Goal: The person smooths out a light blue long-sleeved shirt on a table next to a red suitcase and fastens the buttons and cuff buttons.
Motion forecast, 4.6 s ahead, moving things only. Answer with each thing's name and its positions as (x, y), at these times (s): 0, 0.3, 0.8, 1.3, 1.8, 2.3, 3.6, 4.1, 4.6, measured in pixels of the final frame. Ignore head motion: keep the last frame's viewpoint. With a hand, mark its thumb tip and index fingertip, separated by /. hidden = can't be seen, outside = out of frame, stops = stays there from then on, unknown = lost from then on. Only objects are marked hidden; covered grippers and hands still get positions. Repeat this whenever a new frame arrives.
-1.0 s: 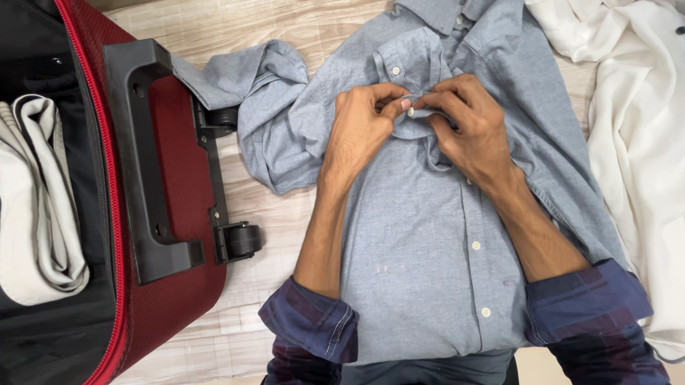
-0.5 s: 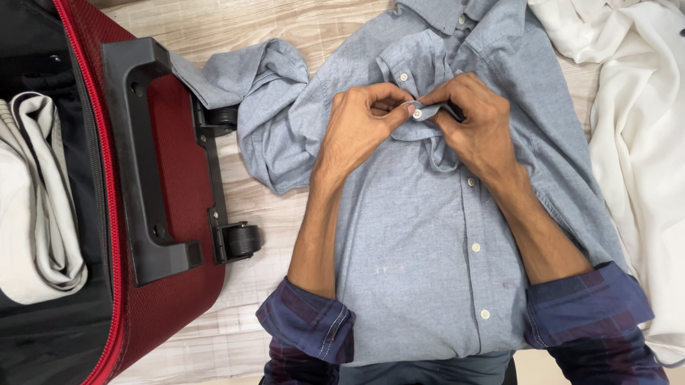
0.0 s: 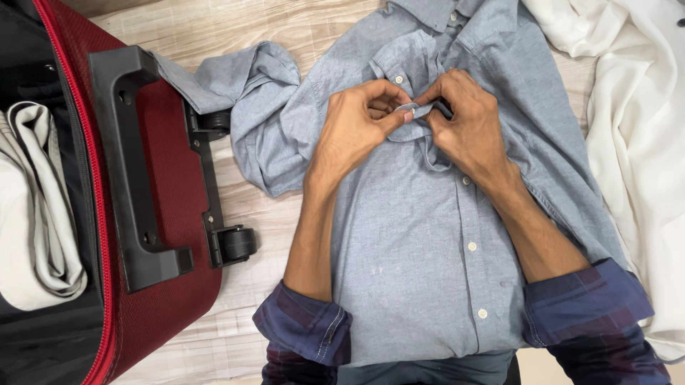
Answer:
left hand: (412, 113)/(405, 100) (412, 109)/(408, 97) (404, 109)/(403, 96) (410, 98)/(405, 83) (393, 82)/(397, 77) (410, 95)/(406, 94) (387, 83)/(389, 95) (367, 80)/(367, 61) (358, 81)/(341, 44)
right hand: (435, 109)/(426, 103) (435, 107)/(428, 102) (427, 110)/(423, 98) (422, 107)/(425, 90) (426, 106)/(425, 91) (425, 104)/(420, 96) (676, 10)/outside (491, 74)/(496, 41) unknown

